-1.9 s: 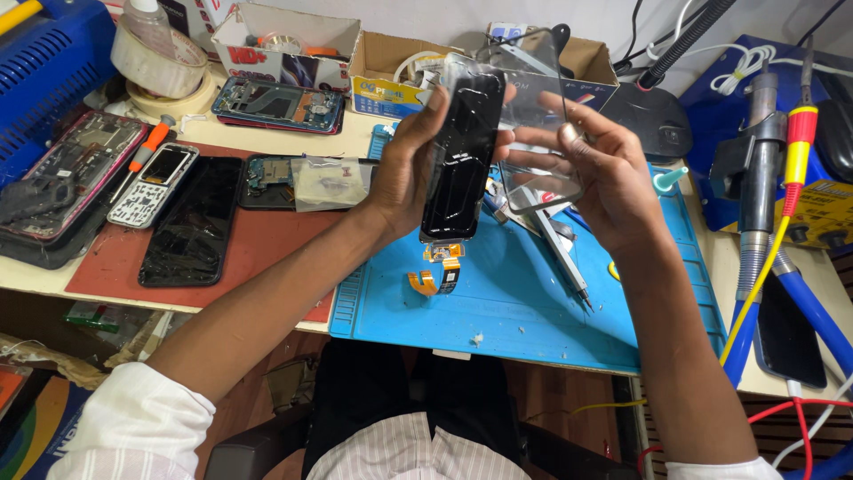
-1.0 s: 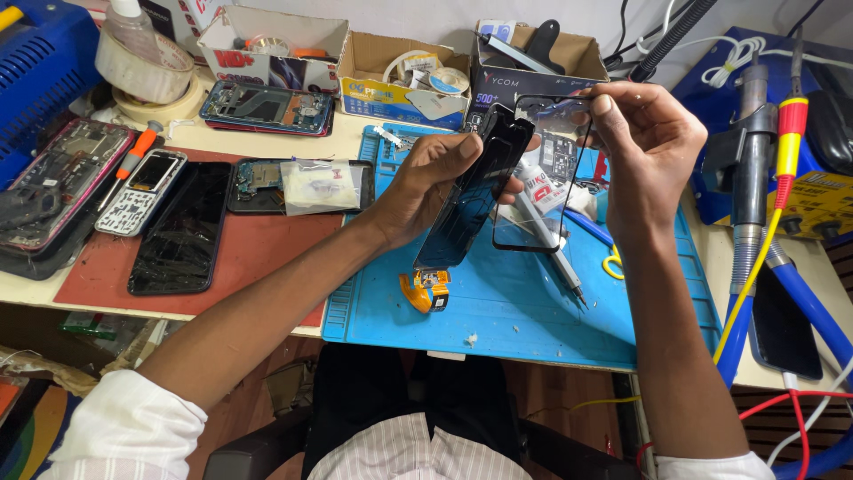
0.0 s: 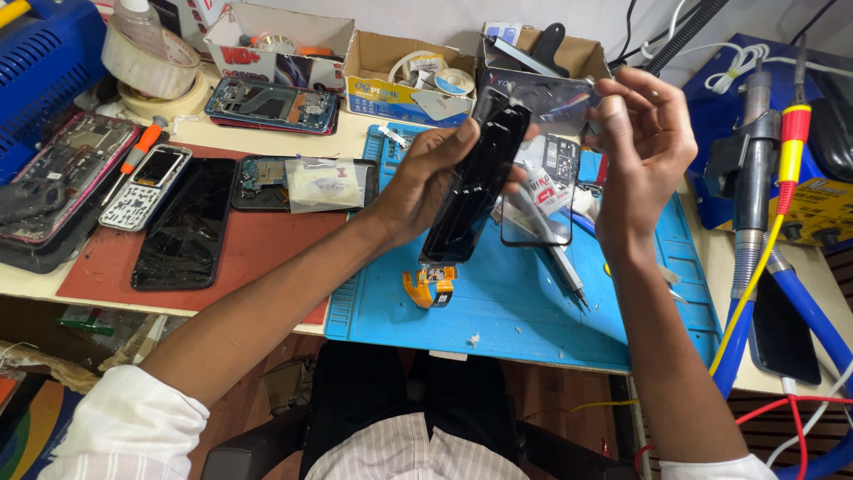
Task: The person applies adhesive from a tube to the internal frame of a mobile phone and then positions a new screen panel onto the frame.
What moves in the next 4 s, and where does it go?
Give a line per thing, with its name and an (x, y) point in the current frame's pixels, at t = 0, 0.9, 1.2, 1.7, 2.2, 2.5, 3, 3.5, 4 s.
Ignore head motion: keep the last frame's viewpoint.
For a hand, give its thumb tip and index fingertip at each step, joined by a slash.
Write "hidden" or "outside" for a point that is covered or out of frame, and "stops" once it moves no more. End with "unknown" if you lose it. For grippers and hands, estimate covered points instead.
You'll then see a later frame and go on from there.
phone display panel with orange flex cable: (476, 176) (471, 147) (469, 154) (481, 167) (493, 216) (493, 215) (489, 204) (475, 171) (474, 157)
clear front glass with black border: (545, 165) (540, 114) (548, 133) (538, 154) (549, 198) (549, 197) (549, 183) (541, 149) (532, 131)
left hand: (466, 126)/(522, 134) (450, 93)/(504, 94) (458, 96)/(489, 107) (468, 111)/(513, 127) (502, 166)/(524, 198) (502, 166)/(539, 183) (492, 151)/(536, 165) (464, 114)/(518, 123) (455, 105)/(506, 100)
right hand: (603, 104)/(612, 82) (563, 150)/(555, 93) (592, 117)/(541, 96) (551, 135)/(540, 129) (553, 140)/(555, 110) (593, 113)/(579, 107) (571, 130)/(564, 132) (566, 134)/(547, 126) (541, 174)/(528, 132)

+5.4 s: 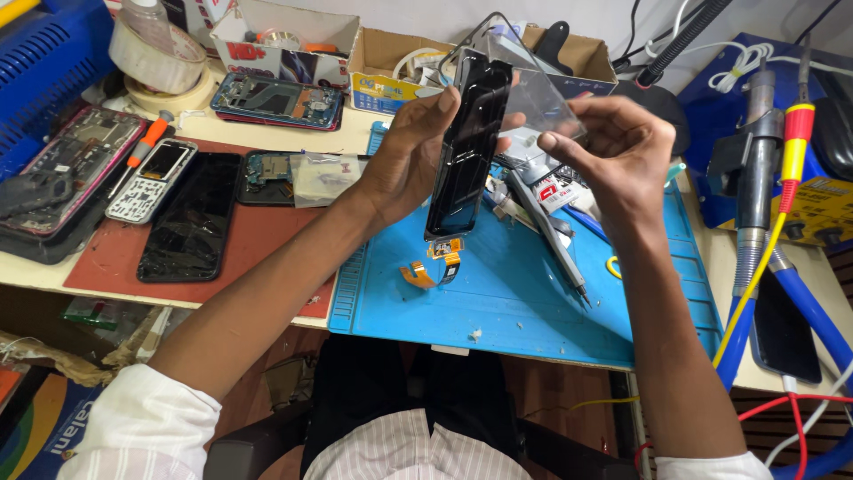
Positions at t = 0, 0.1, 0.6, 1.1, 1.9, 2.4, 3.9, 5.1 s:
phone display panel with orange flex cable: (468, 144) (464, 146) (472, 162) (474, 210) (447, 208) (427, 206) (450, 146) (468, 142)
clear front glass with black border: (522, 93) (524, 96) (579, 100) (576, 154) (544, 188) (536, 200) (531, 98) (514, 53)
left hand: (442, 89)/(498, 78) (446, 94)/(502, 85) (461, 116)/(519, 116) (499, 172)/(513, 199) (480, 183)/(507, 192) (449, 182)/(486, 191) (424, 100)/(493, 93) (403, 85)/(472, 51)
right hand: (565, 122)/(571, 105) (569, 114)/(560, 111) (569, 123)/(587, 114) (557, 148)/(651, 42) (590, 118)/(595, 97) (626, 92)/(620, 86) (657, 101)/(660, 96) (531, 138)/(458, 146)

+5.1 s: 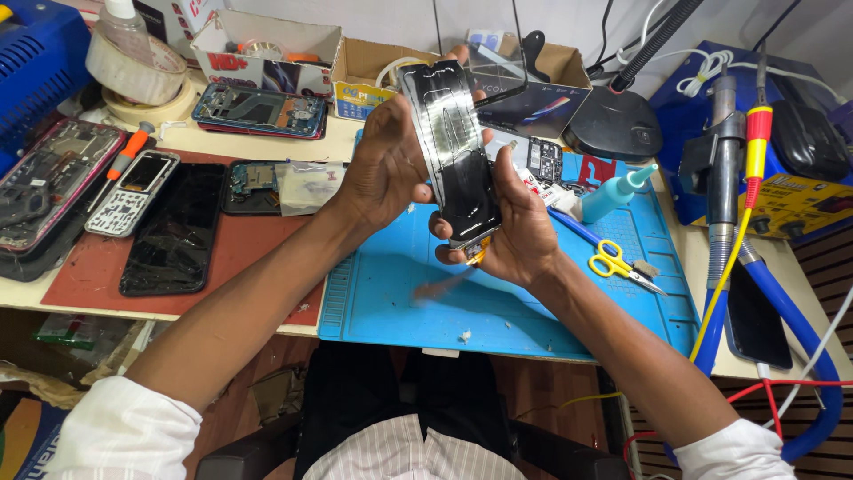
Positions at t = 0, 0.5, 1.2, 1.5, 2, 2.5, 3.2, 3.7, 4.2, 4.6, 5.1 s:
phone display panel with orange flex cable: (453, 151) (543, 104) (544, 104) (559, 68) (552, 80) (546, 87) (545, 82) (547, 84) (544, 88) (517, 88) (486, 100)
clear front glass with black border: (493, 67) (471, 128) (466, 120) (467, 106) (467, 103) (460, 109) (465, 114) (456, 129) (475, 131) (468, 112) (455, 110)
left hand: (389, 98)/(453, 64) (457, 135)/(437, 98) (465, 136)/(475, 112) (468, 98)/(465, 100) (448, 78)/(463, 49) (428, 69)/(466, 40) (438, 83)/(455, 43) (413, 76)/(455, 44) (440, 83)/(483, 72) (448, 82)/(457, 22) (461, 118)/(461, 46)
right hand: (512, 146)/(443, 155) (591, 117)/(526, 110) (590, 119)/(525, 110) (606, 87)/(537, 80) (597, 103)/(526, 91) (589, 108)/(513, 89) (592, 105)/(520, 90) (598, 105)/(525, 95) (583, 115)/(529, 100) (522, 142)/(532, 86) (480, 169)/(499, 105)

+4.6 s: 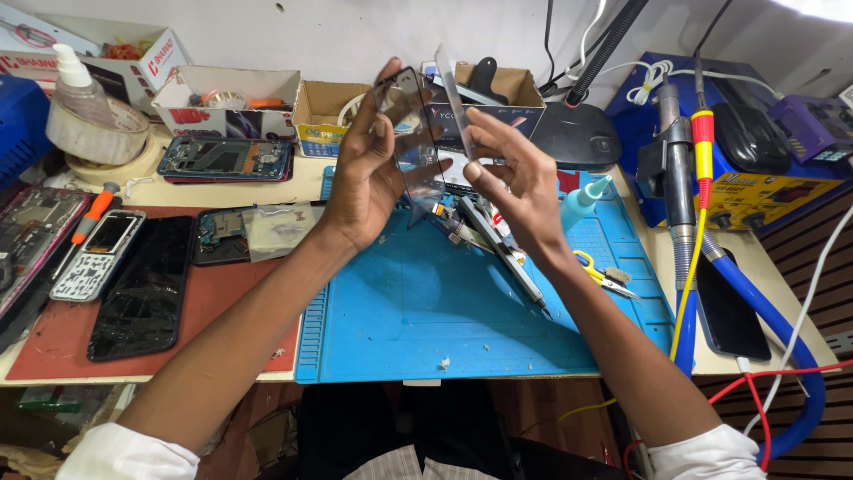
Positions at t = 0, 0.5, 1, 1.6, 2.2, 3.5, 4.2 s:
phone display panel with orange flex cable: (457, 117) (428, 131) (424, 140) (423, 141) (422, 142) (420, 143) (448, 195)
clear front glass with black border: (412, 144) (402, 142) (411, 148) (417, 145) (418, 146) (417, 146) (448, 195)
left hand: (385, 120)/(391, 62) (407, 150)/(401, 83) (403, 137)/(416, 94) (403, 140)/(417, 92) (402, 140)/(418, 96) (398, 139)/(412, 99) (429, 149)/(450, 161)
right hand: (467, 168)/(472, 113) (431, 196)/(442, 134) (426, 200)/(435, 140) (422, 204)/(431, 144) (422, 206)/(431, 146) (418, 210)/(425, 147) (478, 150)/(483, 133)

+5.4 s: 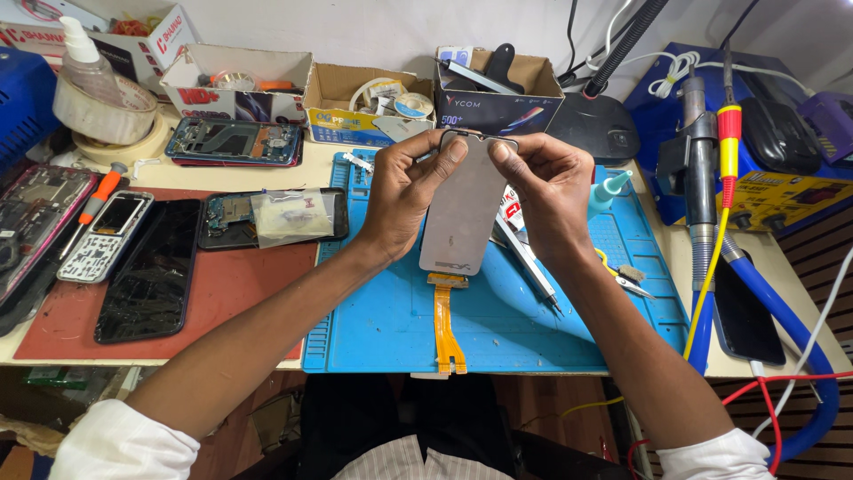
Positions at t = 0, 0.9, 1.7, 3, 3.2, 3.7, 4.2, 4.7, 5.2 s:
phone display panel with orange flex cable: (464, 204) (487, 193) (486, 156) (477, 132) (478, 131) (467, 148) (478, 165) (482, 180) (482, 188)
clear front glass with black border: (465, 201) (487, 193) (486, 156) (477, 132) (478, 131) (467, 148) (478, 165) (482, 180) (482, 188)
left hand: (462, 151)/(472, 152) (487, 186)/(488, 172) (470, 171)/(469, 164) (469, 183)/(467, 153) (470, 186)/(466, 153) (456, 160)/(456, 137) (462, 167)/(463, 148) (468, 165)/(464, 140) (469, 163)/(466, 145)
right hand: (497, 152)/(496, 151) (525, 134)/(517, 128) (511, 142)/(497, 139) (483, 195)/(482, 166) (481, 196)/(480, 168) (474, 217)/(472, 204) (498, 152)/(496, 154) (519, 134)/(510, 135) (516, 140)/(519, 140)

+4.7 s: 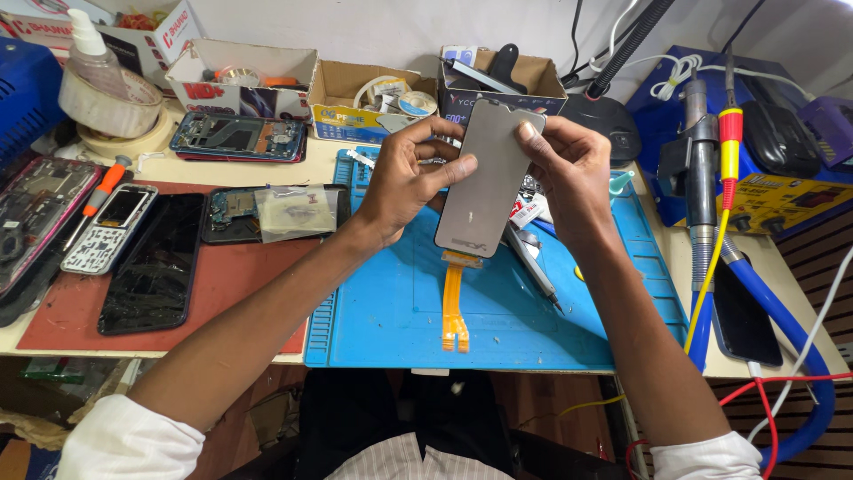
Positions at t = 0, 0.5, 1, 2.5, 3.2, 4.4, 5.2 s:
phone display panel with orange flex cable: (486, 177) (486, 185) (479, 195) (476, 194) (476, 193) (478, 184) (484, 148)
clear front glass with black border: (486, 177) (486, 185) (479, 195) (476, 194) (476, 193) (478, 184) (484, 148)
left hand: (473, 162)/(469, 137) (474, 160)/(471, 142) (474, 157)/(465, 150) (470, 161)/(465, 155) (468, 159)/(462, 154) (477, 176)/(478, 155) (482, 178)/(477, 154)
right hand: (524, 131)/(514, 132) (520, 138)/(523, 137) (513, 142)/(510, 139) (510, 140)/(499, 121) (498, 148)/(487, 138) (501, 148)/(496, 151) (482, 196)/(480, 174)

